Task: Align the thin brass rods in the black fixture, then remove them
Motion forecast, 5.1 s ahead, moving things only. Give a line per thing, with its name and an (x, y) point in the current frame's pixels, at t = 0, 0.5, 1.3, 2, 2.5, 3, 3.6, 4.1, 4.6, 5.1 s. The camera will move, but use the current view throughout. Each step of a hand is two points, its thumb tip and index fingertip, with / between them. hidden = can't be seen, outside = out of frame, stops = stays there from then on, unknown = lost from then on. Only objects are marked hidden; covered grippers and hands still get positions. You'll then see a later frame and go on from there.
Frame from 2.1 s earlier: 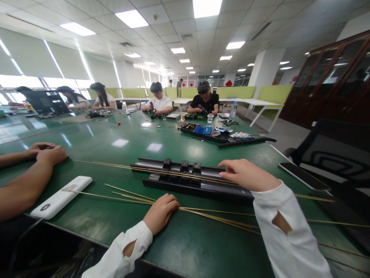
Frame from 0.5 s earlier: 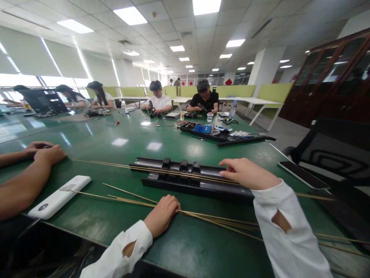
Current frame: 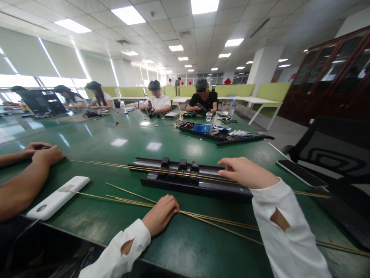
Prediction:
left hand: (176, 209)/(179, 213) (175, 205)/(178, 209) (151, 166)/(151, 169) stops
right hand: (219, 171)/(218, 166) (220, 171)/(218, 166) (208, 175)/(206, 178) (206, 174)/(205, 178) (208, 175)/(207, 179) (210, 176)/(210, 179) (205, 174)/(204, 177) stops

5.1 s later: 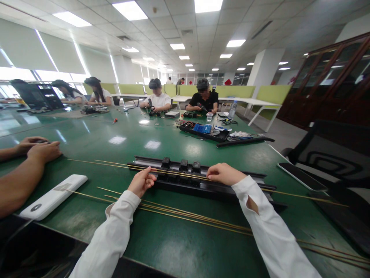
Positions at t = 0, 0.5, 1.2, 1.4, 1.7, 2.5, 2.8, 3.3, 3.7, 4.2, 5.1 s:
thin brass rod: (193, 176) (194, 176) (195, 176) (196, 177) (197, 177) (199, 178) (200, 178) (201, 178) stops
right hand: (210, 178)/(208, 180) (209, 177)/(205, 180) (212, 179)/(210, 181) (213, 179)/(211, 182) (214, 179)/(212, 182) (216, 180)/(214, 182) (217, 181)/(215, 182) (218, 181)/(216, 183) (219, 181)/(217, 183) stops

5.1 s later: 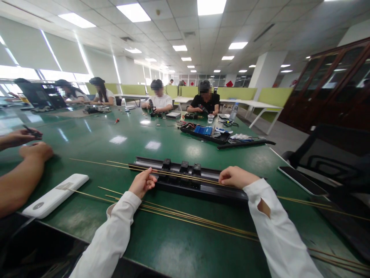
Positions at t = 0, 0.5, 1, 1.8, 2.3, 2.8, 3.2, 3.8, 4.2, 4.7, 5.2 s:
thin brass rod: (205, 181) (204, 178) (201, 180) (206, 180) (209, 181) (209, 181) (210, 181) (211, 181) stops
right hand: (222, 182)/(219, 184) (204, 176)/(200, 180) (203, 178)/(199, 180) (208, 179)/(205, 181) (211, 179)/(208, 182) (212, 180)/(209, 182) (213, 180)/(210, 182) (214, 181)/(211, 182) (215, 181)/(212, 183) stops

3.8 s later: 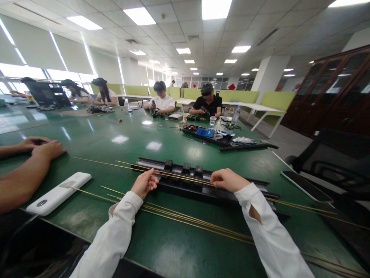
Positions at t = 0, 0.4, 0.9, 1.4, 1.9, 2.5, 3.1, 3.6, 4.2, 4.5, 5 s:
thin brass rod: (213, 184) (213, 184) (214, 185) (215, 185) (217, 185) (218, 185) (218, 186) (218, 186) (221, 187) stops

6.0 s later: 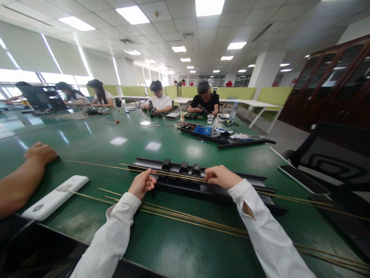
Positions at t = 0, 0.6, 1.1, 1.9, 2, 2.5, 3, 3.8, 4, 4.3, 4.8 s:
thin brass rod: (221, 184) (222, 185) (223, 184) (225, 185) (225, 185) (225, 185) (226, 185) (228, 185) stops

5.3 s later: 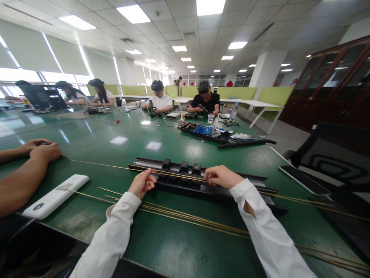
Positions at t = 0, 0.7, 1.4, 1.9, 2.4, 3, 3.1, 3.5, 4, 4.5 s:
thin brass rod: (232, 185) (233, 186) (235, 186) (236, 186) (237, 186) (238, 186) (239, 186) (240, 186) (241, 187) (243, 188)
right hand: (213, 180)/(207, 182) (213, 181)/(208, 183) (213, 181)/(209, 183) (210, 176)/(207, 177) (206, 179)/(203, 182) (207, 179)/(203, 182) (207, 179)/(204, 182) (208, 179)/(204, 182) (210, 180)/(207, 182) (212, 181)/(210, 183)

